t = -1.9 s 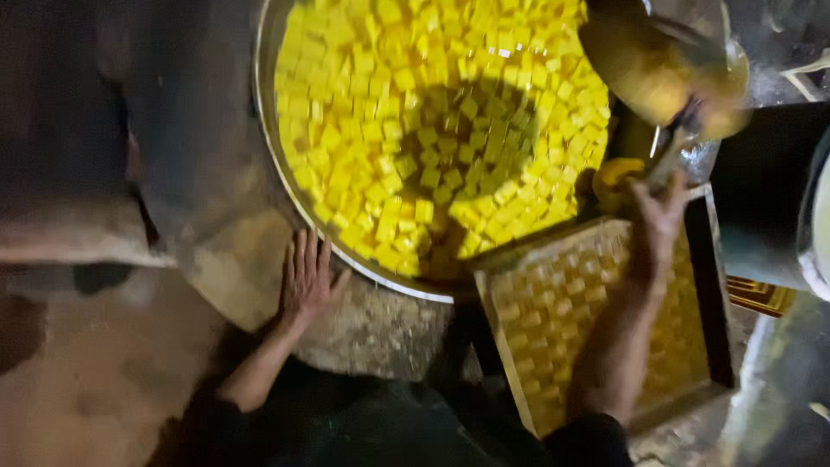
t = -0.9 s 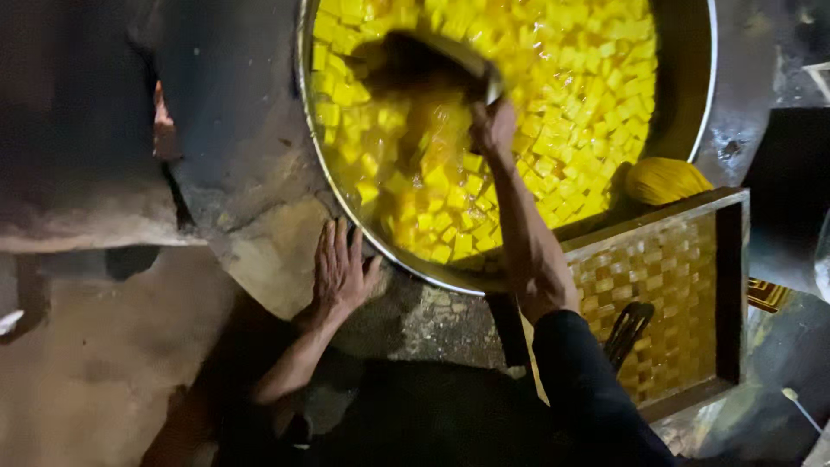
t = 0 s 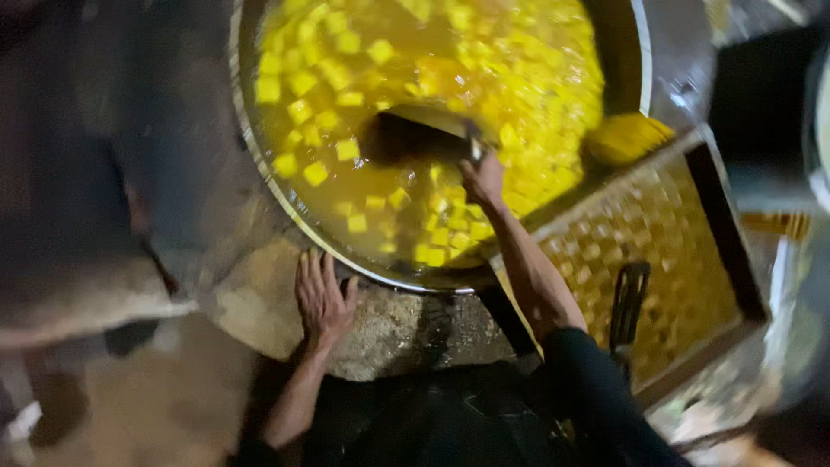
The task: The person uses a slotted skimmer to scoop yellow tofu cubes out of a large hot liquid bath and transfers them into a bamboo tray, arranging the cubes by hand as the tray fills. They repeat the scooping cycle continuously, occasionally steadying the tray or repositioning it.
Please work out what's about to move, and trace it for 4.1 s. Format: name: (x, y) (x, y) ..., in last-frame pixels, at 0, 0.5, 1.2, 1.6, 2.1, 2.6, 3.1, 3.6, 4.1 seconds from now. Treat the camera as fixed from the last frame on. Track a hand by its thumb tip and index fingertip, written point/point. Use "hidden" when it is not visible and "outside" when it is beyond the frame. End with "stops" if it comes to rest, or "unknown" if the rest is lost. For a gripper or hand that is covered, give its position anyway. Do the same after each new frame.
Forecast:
large metal ladle: (421, 132) (657, 137) (661, 445) (806, 293) (688, 70) stops
slotted skimmer: (626, 315) (626, 315) (626, 315) (626, 315) (626, 315) (626, 315) (613, 347) (620, 314) (399, 233)
left hand: (353, 282)/(323, 255) (331, 280)/(303, 260) (551, 344)/(563, 316) (474, 309)/(465, 282) (402, 295)/(394, 277) (392, 261)/(389, 247) (442, 308)/(441, 290) (375, 294)/(361, 275) (359, 281)/(335, 261)
right hand: (456, 153)/(475, 146) (596, 286)/(588, 288) (638, 446)/(635, 448) (712, 334)/(710, 328) (712, 102)/(707, 109) (690, 122)/(650, 109) (580, 367)/(612, 371) (566, 342)/(575, 341) (428, 259)/(431, 271)

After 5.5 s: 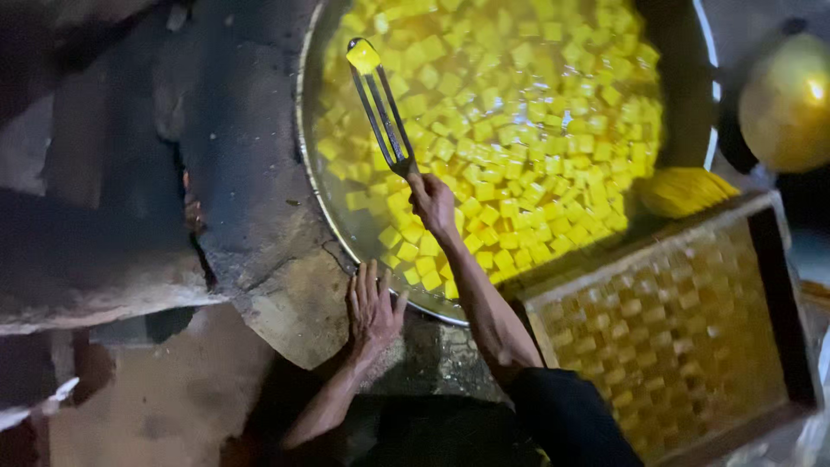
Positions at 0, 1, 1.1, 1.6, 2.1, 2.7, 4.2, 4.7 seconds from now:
slotted skimmer: (385, 119) (603, 432) (623, 446) (613, 444) (639, 444) (480, 250) (390, 107) (480, 268)
yellow tofu cube: (363, 57) (546, 324) stops
left hand: (404, 293)/(383, 268) (506, 305)/(513, 282) (515, 302)/(525, 285) (543, 322)/(546, 322) (528, 311)/(536, 311) (398, 292)/(385, 264) (404, 307)/(387, 280) (403, 307)/(388, 281)
right hand: (411, 173)/(409, 182) outside/(563, 465) outside outside outside (485, 295)/(476, 305) (394, 133)/(402, 126) (472, 300)/(470, 311)

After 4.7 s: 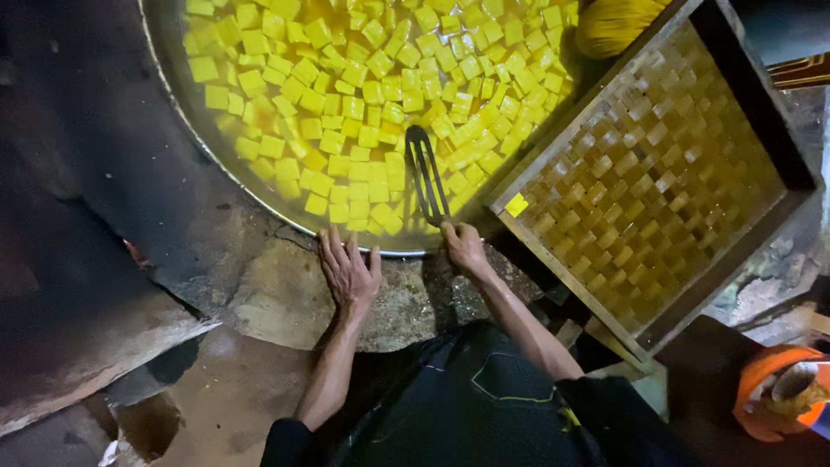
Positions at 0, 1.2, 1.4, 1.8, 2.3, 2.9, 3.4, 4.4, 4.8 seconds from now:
slotted skimmer: (428, 179) (410, 93) (417, 118) (429, 142) (420, 80) (549, 214) (544, 231) (412, 159) (405, 151)
row of yellow tofu cubes: hidden (414, 97) (420, 123) (432, 135) (420, 58) (546, 202) (529, 230) (549, 245) (549, 245)
left hand: (375, 249)/(350, 231) (372, 248)/(347, 228) (373, 248)/(348, 230) (373, 250)/(349, 229) (369, 248)/(345, 231) (377, 250)/(358, 235) (441, 238)/(430, 220) (390, 228)/(365, 206) (396, 234)/(369, 213)
right hand: (440, 215)/(445, 227) (422, 156)/(419, 168) (426, 169)/(425, 187) (431, 169)/(437, 179) (422, 122)/(424, 137) (577, 272)/(581, 268) (582, 287)/(586, 277) (441, 203)/(440, 223) (412, 180)/(417, 199)

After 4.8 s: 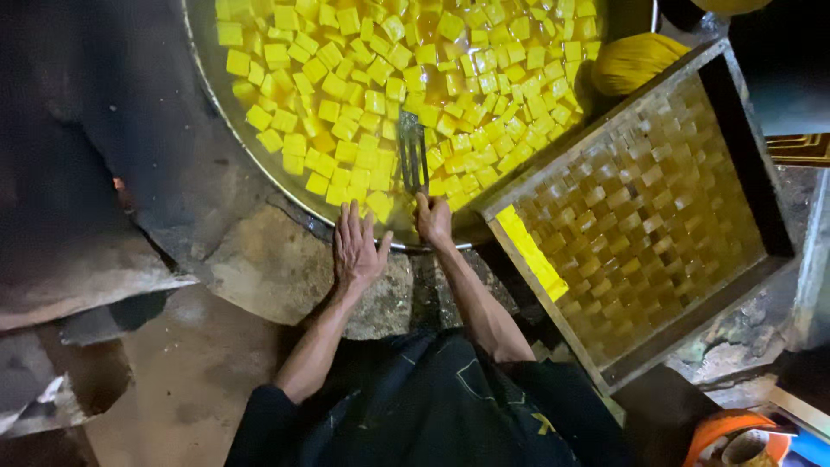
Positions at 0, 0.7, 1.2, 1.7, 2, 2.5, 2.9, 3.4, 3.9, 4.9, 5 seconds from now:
slotted skimmer: (414, 156) (412, 102) (420, 127) (433, 84) (426, 94) (435, 36) (553, 241) (591, 334) (617, 390) (411, 151) (407, 164)
row of yellow tofu cubes: hidden (401, 75) (419, 129) (432, 75) (421, 84) (428, 16) (543, 215) (554, 321) (556, 329) (568, 331) (568, 331)
left hand: (390, 234)/(368, 209) (390, 242)/(370, 217) (389, 243)/(370, 221) (385, 245)/(366, 222) (385, 244)/(367, 223) (376, 243)/(360, 224) (366, 251)/(353, 234) (482, 278)/(483, 262) (550, 321)/(561, 306) (392, 233)/(379, 212) (392, 236)/(376, 213)
right hand: (415, 185)/(417, 204) (418, 131)/(430, 141) (431, 179)/(427, 196) (432, 117)/(436, 133) (427, 118)/(434, 135) (441, 116)/(435, 124) (572, 311)/(576, 307) (599, 390)/(609, 391) (619, 451)/(634, 458) (430, 202)/(428, 216) (420, 200)/(421, 217)

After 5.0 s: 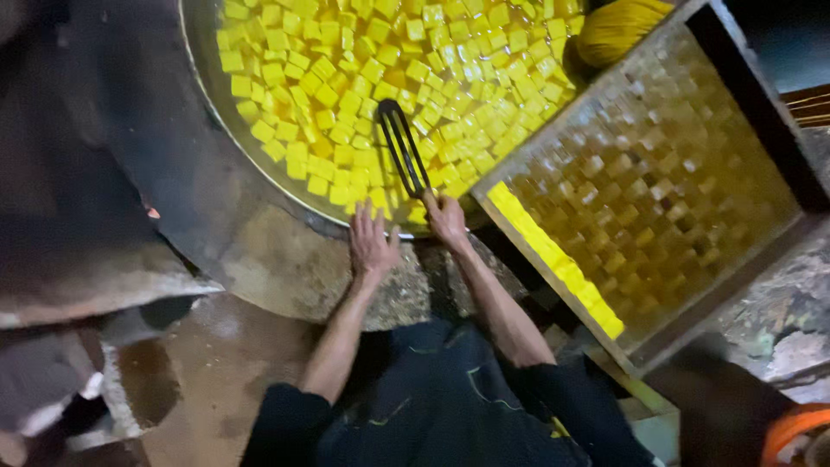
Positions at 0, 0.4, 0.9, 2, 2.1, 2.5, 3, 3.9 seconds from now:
slotted skimmer: (406, 153) (398, 127) (562, 214) (643, 431) (642, 427) (654, 282) (420, 167) (422, 119)
yellow tofu cube: hidden (382, 80) (568, 143) hidden hidden hidden (636, 349) (636, 349)
left hand: (397, 227)/(380, 205) (400, 235)/(384, 216) (368, 237)/(359, 223) (615, 360)/(637, 351) (606, 360)/(618, 349) (523, 254)/(529, 236) (384, 226)/(364, 205) (395, 243)/(375, 222)
right hand: (422, 187)/(426, 206) (411, 170)/(415, 182) (551, 299)/(553, 289) outside outside (623, 352)/(621, 350) (440, 201)/(448, 217) (422, 141)/(431, 154)

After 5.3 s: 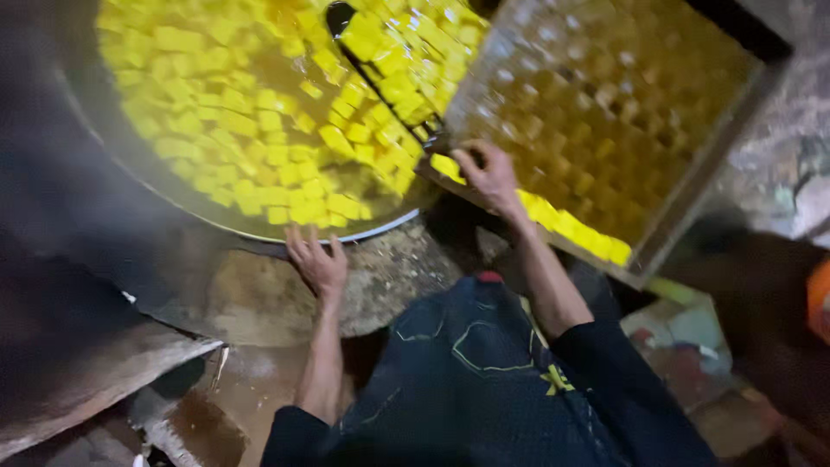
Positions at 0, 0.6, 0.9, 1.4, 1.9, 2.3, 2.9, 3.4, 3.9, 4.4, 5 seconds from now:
slotted skimmer: (392, 84) (520, 140) (539, 146) (583, 187) (595, 197) (563, 192) (562, 169) (355, 140) (294, 106) (326, 113) (302, 64)
row of yellow tofu cubes: (385, 62) (483, 149) (482, 158) (483, 163) (466, 148) (485, 150) stops
row of yellow tofu cubes: hidden hidden hidden hidden hidden hidden hidden hidden (255, 83) (334, 116) (301, 39)
left hand: (335, 234)/(313, 223) (385, 215)/(370, 198) (447, 163)/(442, 143) (492, 164)/(490, 137) (524, 155)/(528, 144) (443, 169)/(452, 149) (312, 225)/(295, 207) (335, 213)/(306, 201) (343, 220)/(317, 207) (343, 223)/(320, 210) (341, 229)/(318, 217)
right hand: (456, 155)/(458, 155) (554, 201)/(566, 194) (574, 216)/(585, 207) (606, 255)/(621, 247) (609, 269)/(622, 270) (602, 251)/(614, 243) (607, 241)/(619, 228) (381, 170)/(398, 180) (326, 125)/(344, 125) (362, 157)/(375, 163) (305, 105)/(313, 121)

